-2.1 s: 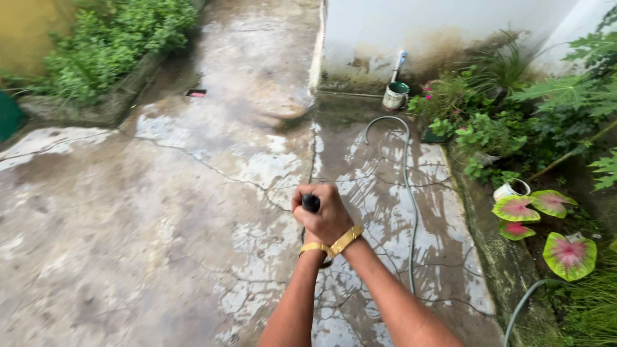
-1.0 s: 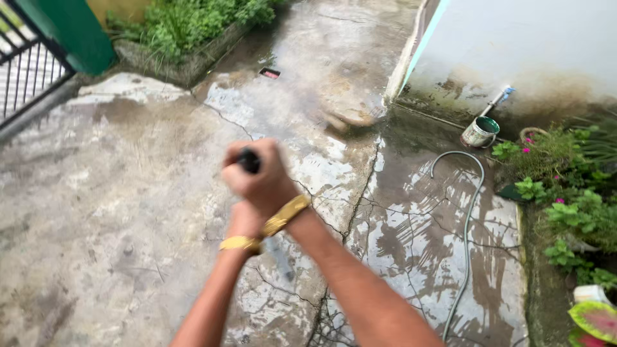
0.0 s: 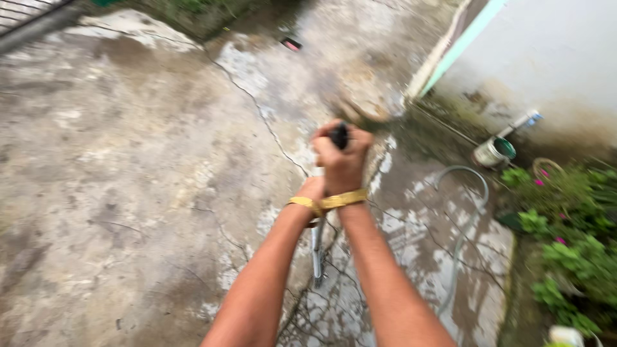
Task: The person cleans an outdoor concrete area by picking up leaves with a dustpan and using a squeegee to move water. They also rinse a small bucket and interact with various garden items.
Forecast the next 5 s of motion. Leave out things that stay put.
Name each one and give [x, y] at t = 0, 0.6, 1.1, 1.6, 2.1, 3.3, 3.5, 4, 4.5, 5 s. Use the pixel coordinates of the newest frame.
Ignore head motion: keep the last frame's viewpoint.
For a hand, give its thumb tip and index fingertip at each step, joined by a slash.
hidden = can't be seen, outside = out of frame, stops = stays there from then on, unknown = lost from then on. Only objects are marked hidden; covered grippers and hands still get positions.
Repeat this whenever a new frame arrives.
long-handled grey floor squeegee with black grip: [318, 222] [174, 223] [237, 109] [228, 100] [0, 162] [15, 258] [14, 284] outside outside outside
left hand: [336, 188]/[333, 193] [184, 170]/[180, 162] [242, 112]/[234, 104] [244, 112]/[241, 108] [43, 165]/[54, 160] outside outside outside outside outside
right hand: [323, 137]/[316, 139] [127, 146]/[120, 151] [221, 86]/[220, 88] [209, 76]/[206, 76] outside outside outside outside outside outside

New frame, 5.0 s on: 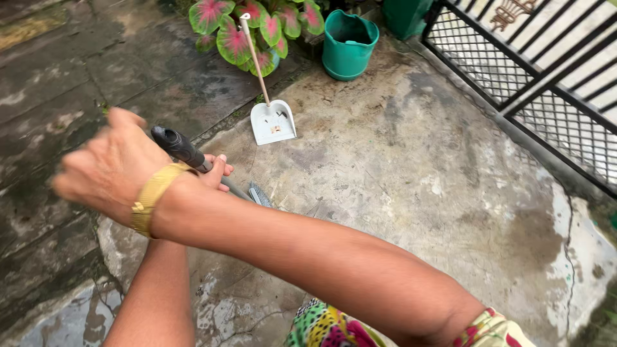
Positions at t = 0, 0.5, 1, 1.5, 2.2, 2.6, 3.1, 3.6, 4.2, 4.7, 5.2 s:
long-handled grey floor squeegee with black grip: [224, 180] [172, 141] [175, 163] [185, 145] [199, 277] [213, 244] [181, 272] outside outside [155, 301] [178, 303]
left hand: [223, 160]/[225, 169] [200, 153]/[195, 138] [190, 160]/[198, 150] [206, 183]/[201, 189] [214, 249]/[213, 257] [225, 214]/[225, 221] [200, 230]/[195, 236] [164, 342]/outside [202, 300]/[180, 303] [169, 256]/[161, 268] [182, 259]/[158, 255]
right hand: [103, 182]/[102, 180] [138, 130]/[143, 136] [146, 153]/[154, 158] [155, 150]/[153, 160] [172, 240]/[173, 249] [181, 217]/[176, 230] [113, 283]/[97, 300] outside [151, 318]/[145, 334] [71, 311]/[63, 328] [107, 323]/[109, 322]

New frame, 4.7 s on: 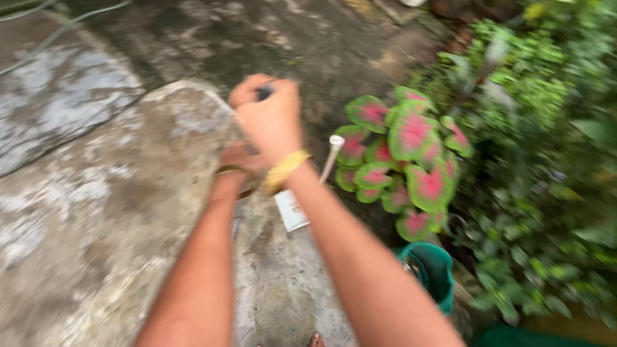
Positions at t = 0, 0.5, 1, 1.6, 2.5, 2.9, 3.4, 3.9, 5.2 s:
long-handled grey floor squeegee with black grip: [251, 149] [258, 165] [271, 173] [257, 160] [220, 160] [212, 197] [190, 230] [359, 201] [175, 243]
left hand: [273, 142]/[258, 144] [276, 151]/[267, 135] [286, 173]/[273, 178] [272, 156]/[261, 160] [239, 175]/[235, 176] [233, 191]/[222, 195] [209, 214]/[203, 214] [370, 194]/[366, 187] [198, 230]/[186, 226]
right hand: [245, 96]/[234, 99] [250, 119]/[249, 121] [267, 135]/[260, 144] [225, 118]/[216, 124] [186, 173]/[182, 178] [182, 174]/[176, 182] [148, 209]/[144, 216] [349, 165]/[352, 175] [151, 230]/[148, 235]

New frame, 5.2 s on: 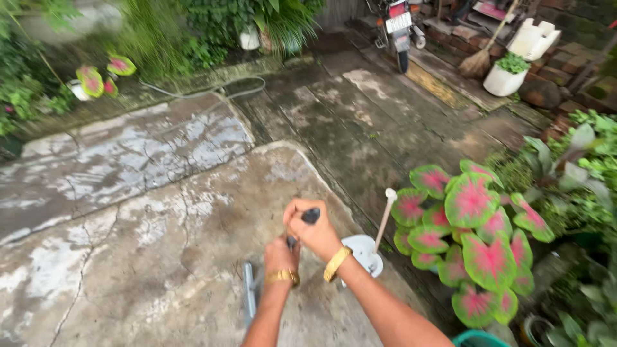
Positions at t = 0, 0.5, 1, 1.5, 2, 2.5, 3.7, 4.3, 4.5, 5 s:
long-handled grey floor squeegee with black grip: [289, 243] [360, 202] [340, 214] [357, 218] [352, 217] [350, 226] [433, 264] [445, 315] [447, 274] [416, 149]
white long-handled dustpan: [368, 255] [368, 255] [368, 255] [368, 255] [368, 255] [368, 255] [389, 289] [390, 296] [394, 293] [404, 193]
left hand: [300, 243]/[291, 236] [366, 205]/[357, 201] [345, 194]/[339, 195] [365, 198]/[357, 200] [340, 187]/[340, 171] [366, 159]/[356, 166] [439, 266]/[436, 264] [438, 312]/[434, 312] [437, 275]/[438, 274] [415, 155]/[411, 159]
right hand: [292, 220]/[289, 223] [357, 170]/[353, 172] [330, 179]/[327, 182] [351, 185]/[347, 188] [349, 178]/[347, 181] [344, 173]/[349, 176] [419, 283]/[426, 281] [436, 329]/[449, 331] [446, 292]/[449, 294] [439, 175]/[453, 176]

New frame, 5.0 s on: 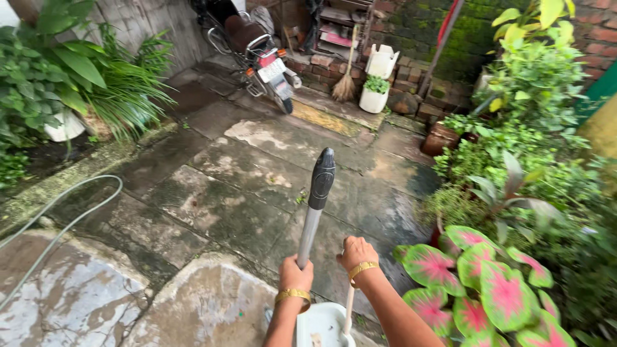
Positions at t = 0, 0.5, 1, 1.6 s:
long-handled grey floor squeegee with black grip: [305, 251] [286, 205] [323, 156] [322, 152]
white long-handled dustpan: [339, 326] [322, 243] [350, 190] [378, 158]
left hand: [309, 258]/[307, 263] [289, 206]/[285, 205] [325, 157]/[322, 159] [330, 149]/[325, 154]
right hand: [339, 259]/[350, 251] [333, 197]/[344, 194] [367, 155]/[379, 158] [383, 130]/[391, 132]

